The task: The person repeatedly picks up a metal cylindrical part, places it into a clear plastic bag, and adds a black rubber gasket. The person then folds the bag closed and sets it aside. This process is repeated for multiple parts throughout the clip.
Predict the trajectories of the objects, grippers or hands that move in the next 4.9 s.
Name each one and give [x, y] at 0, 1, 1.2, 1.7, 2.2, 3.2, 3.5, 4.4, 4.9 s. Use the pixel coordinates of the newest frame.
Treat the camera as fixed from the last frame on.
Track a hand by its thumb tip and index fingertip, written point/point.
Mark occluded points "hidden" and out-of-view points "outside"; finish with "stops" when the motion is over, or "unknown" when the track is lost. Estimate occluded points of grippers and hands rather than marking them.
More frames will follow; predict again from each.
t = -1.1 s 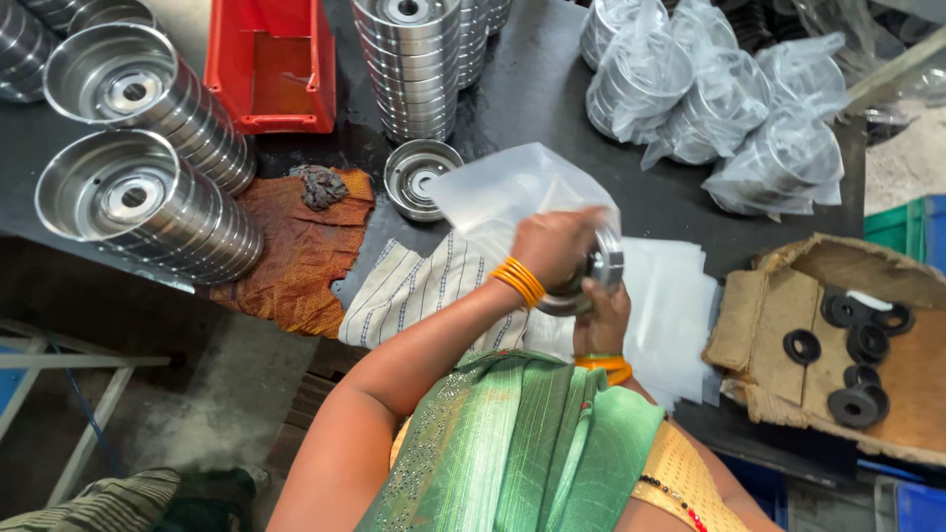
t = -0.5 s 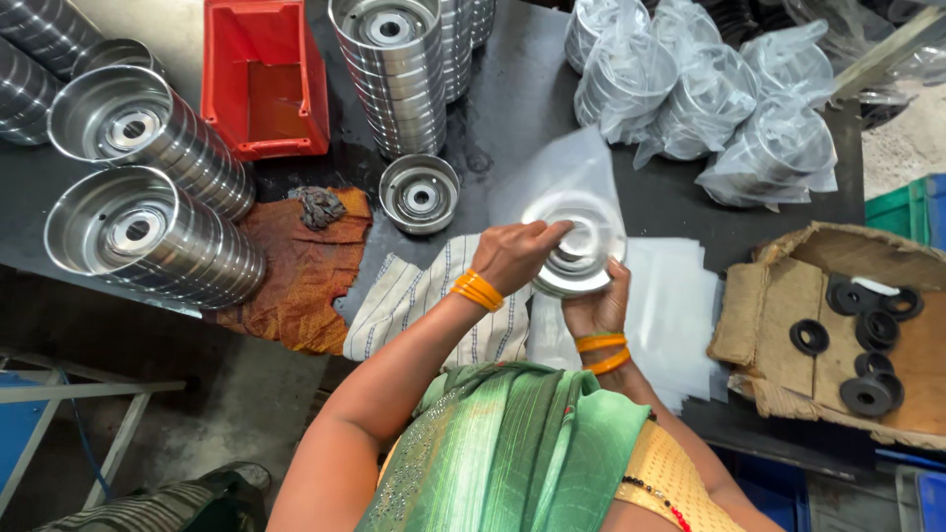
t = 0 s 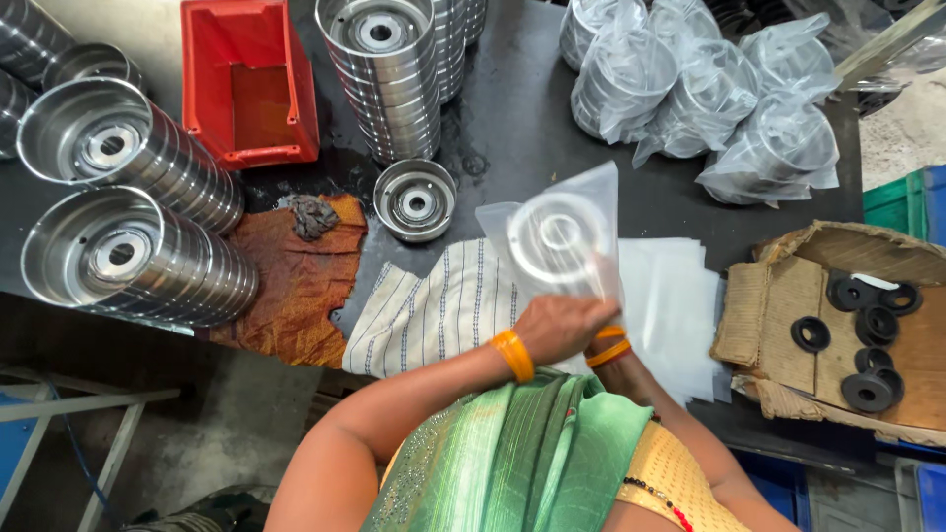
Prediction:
round steel cup-shaped part: [559, 238] [545, 235] [552, 237] [535, 225] [525, 234] [517, 214] [524, 214] [565, 235] [782, 152]
clear plastic bag: [556, 229] [542, 228] [549, 230] [546, 213] [529, 220] [523, 170] [526, 176] [566, 230] [780, 155]
black rubber gasket: [810, 334] [810, 334] [810, 334] [808, 319] [541, 222] hidden hidden [554, 251] [751, 166]
left hand: [600, 312]/[608, 298] [527, 291]/[549, 267] [528, 287]/[545, 274] [524, 227]/[531, 221] [498, 241]/[488, 220] [564, 212]/[554, 206] [566, 228]/[549, 218] [524, 286]/[501, 240] [521, 274]/[504, 242]
right hand: [597, 261]/[574, 250] [543, 281]/[534, 247] [674, 249]/[672, 223] [800, 309]/[826, 304] [548, 216]/[548, 209] [498, 250]/[484, 238] [492, 243]/[480, 234] [570, 239]/[577, 225] [761, 177]/[791, 157]

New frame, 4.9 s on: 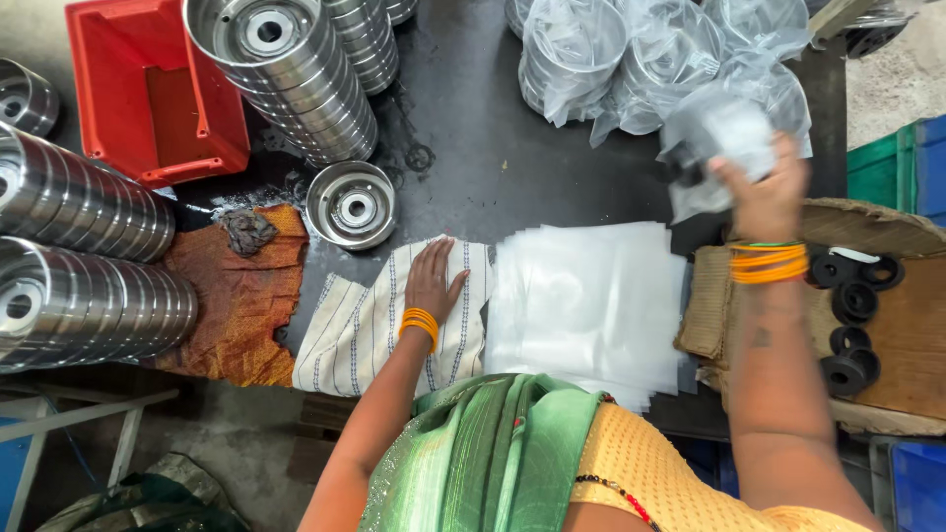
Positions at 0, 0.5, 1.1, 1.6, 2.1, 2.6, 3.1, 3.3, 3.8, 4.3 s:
round steel cup-shaped part: [721, 142] [784, 76] [756, 88] stops
clear plastic bag: [717, 148] [777, 76] [750, 94] stops
round steel cup-shaped part: [352, 205] [352, 205] [352, 205] [352, 205] [352, 205] [427, 207] [490, 277] [499, 251] [491, 243] [478, 257]
clear plastic bag: [581, 307] [581, 307] [574, 300] [506, 258] [341, 293] [295, 244] [414, 257] [425, 246] [447, 227] [464, 241]
left hand: [470, 273]/[451, 240] [467, 268]/[453, 243] [459, 262]/[453, 245] [488, 261]/[488, 255] [333, 283]/[309, 290] [348, 265]/[344, 253] [494, 253]/[499, 225] [476, 248]/[480, 220] [491, 272]/[502, 242] [476, 254]/[481, 243]
right hand: [708, 164]/[741, 139] [740, 133]/[767, 105] [571, 301]/[576, 298] [520, 290]/[521, 288] [424, 228]/[417, 213] [433, 215]/[438, 187] [511, 277]/[507, 256] [520, 277]/[506, 252] [521, 277]/[509, 255] [500, 265]/[486, 255]

